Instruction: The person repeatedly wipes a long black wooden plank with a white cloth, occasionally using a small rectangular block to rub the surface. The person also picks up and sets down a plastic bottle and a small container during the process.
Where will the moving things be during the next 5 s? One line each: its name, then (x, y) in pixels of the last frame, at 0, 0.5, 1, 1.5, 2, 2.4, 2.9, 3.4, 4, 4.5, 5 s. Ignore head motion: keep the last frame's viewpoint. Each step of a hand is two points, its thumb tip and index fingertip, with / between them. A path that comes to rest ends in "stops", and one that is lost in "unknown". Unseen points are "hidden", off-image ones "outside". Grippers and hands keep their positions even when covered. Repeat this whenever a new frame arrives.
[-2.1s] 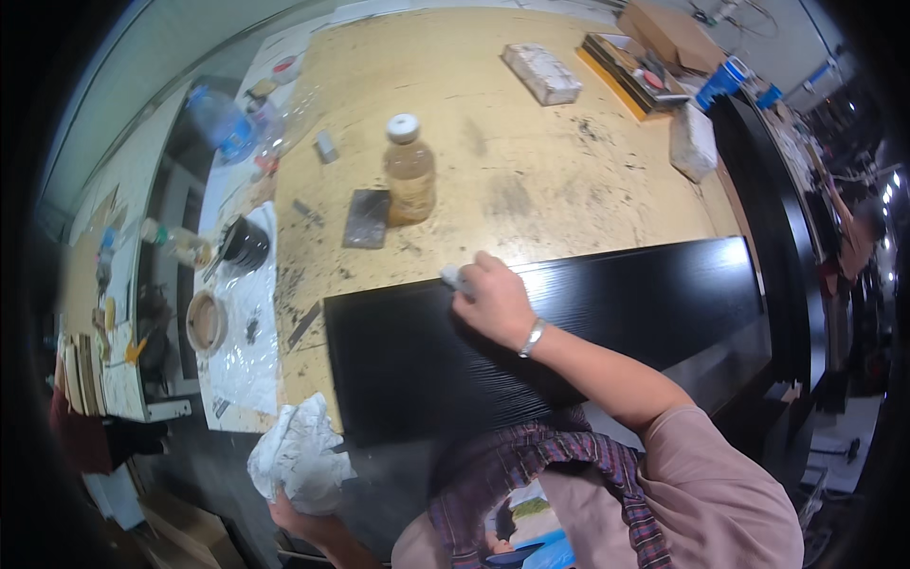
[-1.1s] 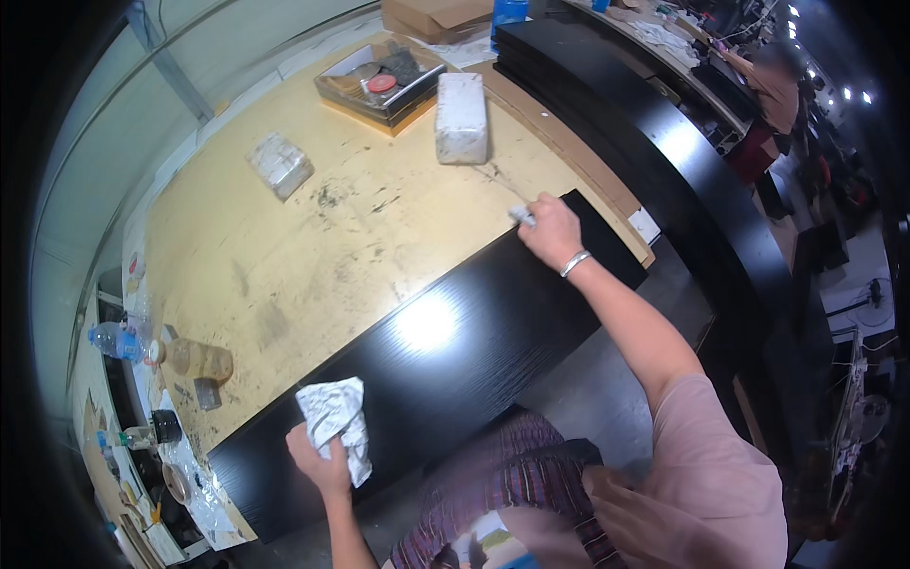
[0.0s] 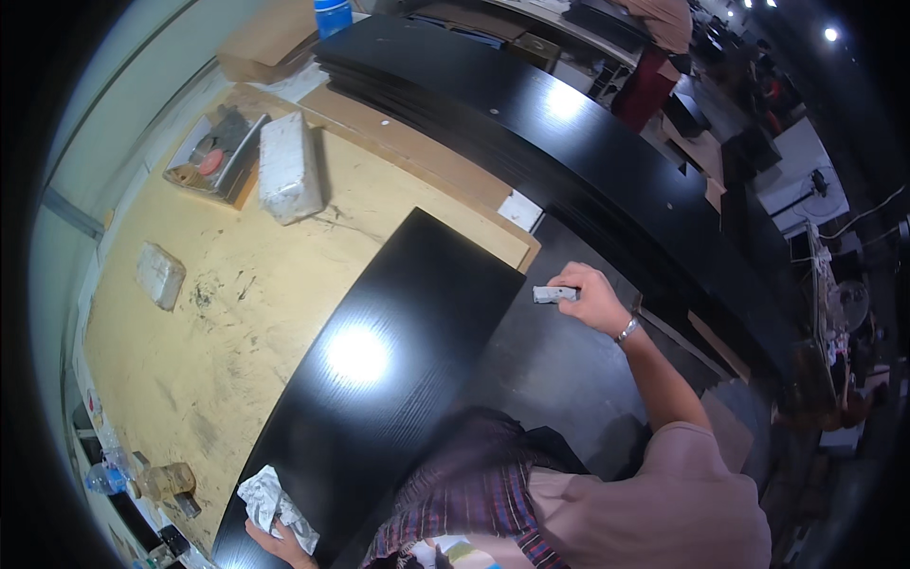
white cloth: (276, 506) (266, 501) (253, 555) outside outside outside outside outside (312, 567) (326, 541) (425, 444)
small gray rectangular block: (555, 294) (532, 299) (530, 368) outside outside outside outside hidden hidden hidden hidden
left hand: (270, 520)/(247, 518) (264, 514)/(242, 513) (274, 539)/(247, 530) outside outside outside outside (214, 545)/(211, 528) (239, 525)/(219, 506) (241, 530)/(222, 513) (238, 537)/(222, 524)
right hand: (557, 297)/(546, 282) (528, 309)/(529, 291) (509, 363)/(509, 344) outside outside outside outside outside outside (321, 553)/(305, 553) (418, 453)/(396, 446)

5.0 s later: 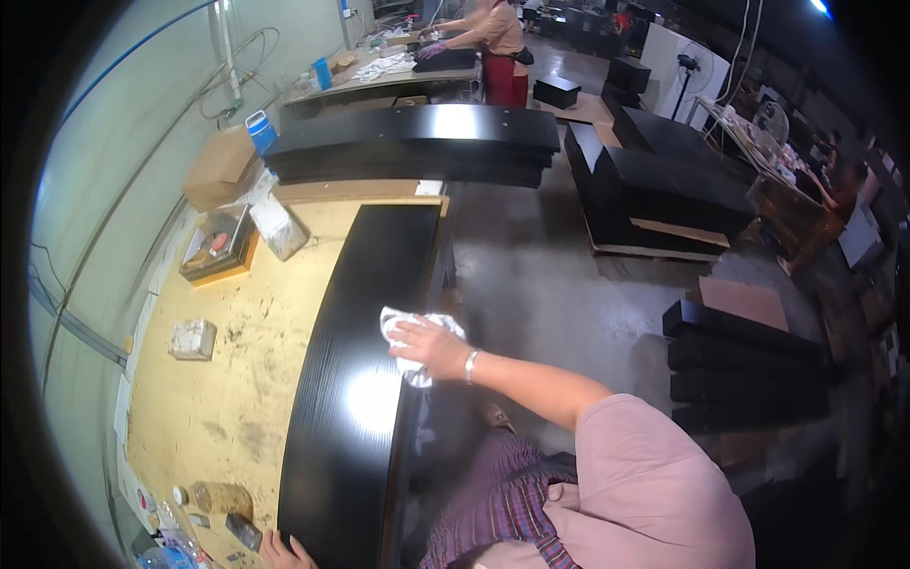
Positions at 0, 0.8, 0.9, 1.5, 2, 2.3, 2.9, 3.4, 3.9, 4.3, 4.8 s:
white cloth: (421, 344) (356, 312) (357, 308) (342, 289) (321, 396) (312, 501) outside (291, 476) (286, 491) (281, 543) (295, 515)
left hand: (292, 536)/(275, 528) (386, 318)/(348, 300) (390, 317)/(362, 294) (337, 279)/(327, 260) (314, 383)/(297, 361) (313, 486)/(279, 464) (291, 559)/(266, 559) (297, 435)/(279, 420) (291, 439)/(287, 438) (277, 499)/(269, 497) (308, 498)/(283, 482)
right hand: (421, 360)/(397, 350) (366, 294)/(354, 267) (366, 298)/(358, 274) (372, 331)/(359, 291) (380, 321)/(369, 289) (391, 308)/(375, 283) (410, 388)/(359, 367) (407, 393)/(359, 386) (403, 396)/(359, 387) (401, 390)/(362, 383) (406, 381)/(361, 378)

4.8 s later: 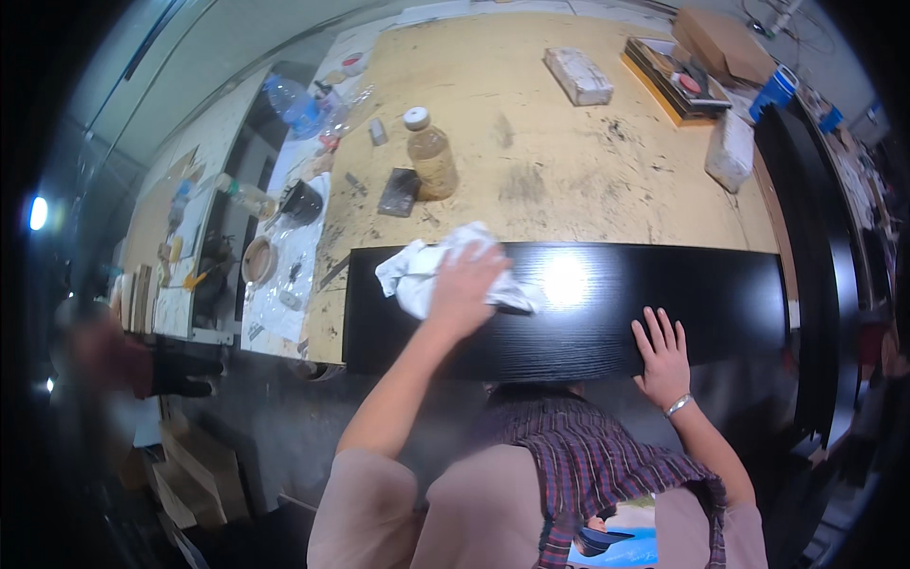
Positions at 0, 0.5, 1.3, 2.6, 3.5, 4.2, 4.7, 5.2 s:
white cloth: (448, 275) (438, 354) (510, 423) (723, 315) (728, 288) (721, 295) (709, 301) (697, 290)
long black wooden plank: (562, 312) (562, 312) (595, 325) (762, 292) (805, 247) (806, 236) (810, 283) (810, 283)
left hand: (476, 286)/(487, 254) (464, 359)/(465, 334) (503, 410)/(502, 400) (736, 283)/(730, 283) (731, 269)/(725, 266) (722, 313)/(720, 293) (709, 318)/(708, 297) (697, 300)/(692, 277)
right hand: (637, 368)/(634, 323) (637, 369)/(634, 320) (651, 378)/(650, 351) (849, 281)/(839, 301) (852, 250)/(848, 263) (811, 180)/(815, 173) (762, 132)/(762, 127) (822, 268)/(834, 256)

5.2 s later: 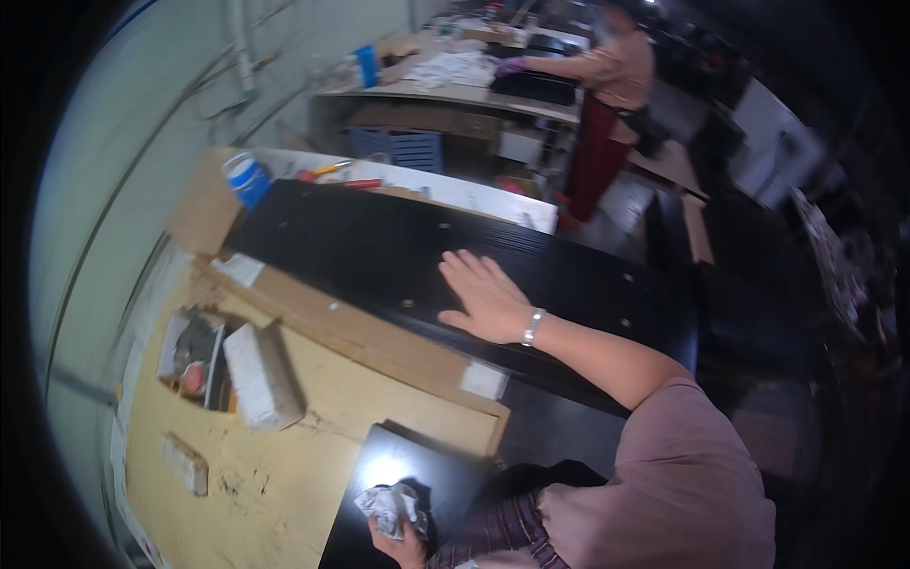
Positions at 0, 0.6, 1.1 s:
long black wooden plank: (462, 277) (462, 277) (496, 285)
right hand: (448, 314)/(451, 261) (659, 283)/(678, 260) (627, 279)/(640, 260)

